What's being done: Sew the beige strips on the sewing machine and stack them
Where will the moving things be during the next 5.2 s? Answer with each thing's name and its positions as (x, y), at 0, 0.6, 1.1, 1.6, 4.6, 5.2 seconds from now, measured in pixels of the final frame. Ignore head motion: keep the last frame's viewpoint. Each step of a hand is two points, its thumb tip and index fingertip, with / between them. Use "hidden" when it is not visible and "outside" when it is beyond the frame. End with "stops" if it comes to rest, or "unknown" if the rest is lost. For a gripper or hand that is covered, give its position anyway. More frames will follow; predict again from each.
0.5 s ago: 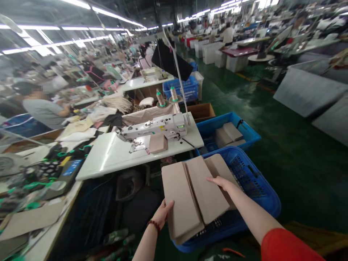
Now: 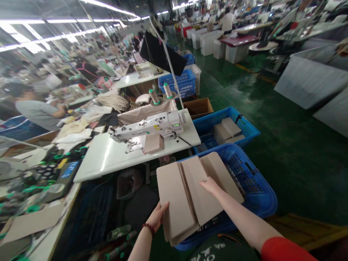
stack of beige strips: (200, 188) (202, 187) (205, 187) (221, 173) (236, 180) (227, 180)
right hand: (200, 180)/(201, 180) (202, 183)/(202, 179) (210, 181)/(207, 179) (228, 172)/(222, 164) (244, 179)/(237, 167) (224, 190)/(218, 178)

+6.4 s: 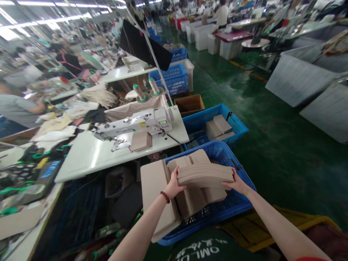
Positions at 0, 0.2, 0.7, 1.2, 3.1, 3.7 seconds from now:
stack of beige strips: (206, 175) (206, 177) (206, 176) (204, 172) (117, 157) (124, 151)
left hand: (185, 186)/(178, 167) (183, 188)/(179, 168) (184, 186)/(181, 171) (168, 169)/(168, 156) (110, 144)/(116, 146) (117, 139)/(123, 141)
right hand: (224, 183)/(228, 168) (226, 184)/(227, 169) (224, 183)/(226, 170) (228, 170)/(227, 158) (120, 162)/(130, 163) (127, 157)/(134, 158)

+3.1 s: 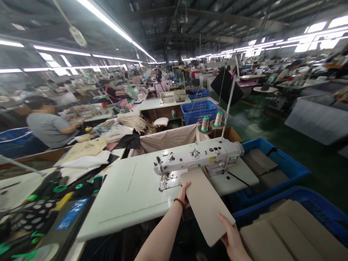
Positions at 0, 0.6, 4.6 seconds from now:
stack of beige strips: (206, 203) (203, 192) (197, 177)
left hand: (191, 182)/(194, 184) (191, 174)/(194, 176) (202, 195)/(205, 189)
right hand: (222, 215)/(224, 214) (218, 204)/(219, 205) (209, 177)/(213, 178)

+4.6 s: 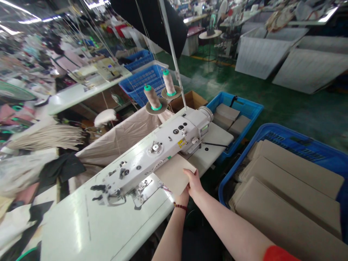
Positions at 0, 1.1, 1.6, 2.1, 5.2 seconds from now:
stack of beige strips: (173, 173) (174, 171) (174, 173) hidden (175, 180)
left hand: (187, 185)/(187, 177) (159, 180)/(162, 176) (158, 167)/(163, 170) unknown
right hand: (186, 170)/(190, 167) (187, 172)/(191, 168) (184, 172)/(189, 168) (186, 197)/(185, 190) unknown

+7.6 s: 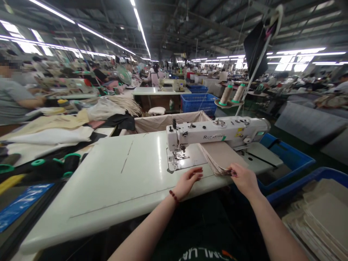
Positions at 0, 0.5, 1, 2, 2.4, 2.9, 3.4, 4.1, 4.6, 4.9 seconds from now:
single beige strip: (224, 156) (213, 172) (161, 214) (168, 196) (170, 192) (170, 191) (169, 190) (168, 182) (166, 171) (165, 166)
small thread snips: (227, 172) (223, 208) (201, 189) (181, 171) stops
left hand: (200, 174)/(203, 170) (206, 158)/(209, 161) (149, 199)/(147, 191) (174, 182)/(175, 169) (175, 179)/(174, 164) (176, 178)/(175, 163) (173, 175)/(174, 163) (169, 173)/(171, 164) (168, 172)/(171, 164) unknown
right hand: (234, 172)/(228, 170) (217, 204)/(211, 203) unknown

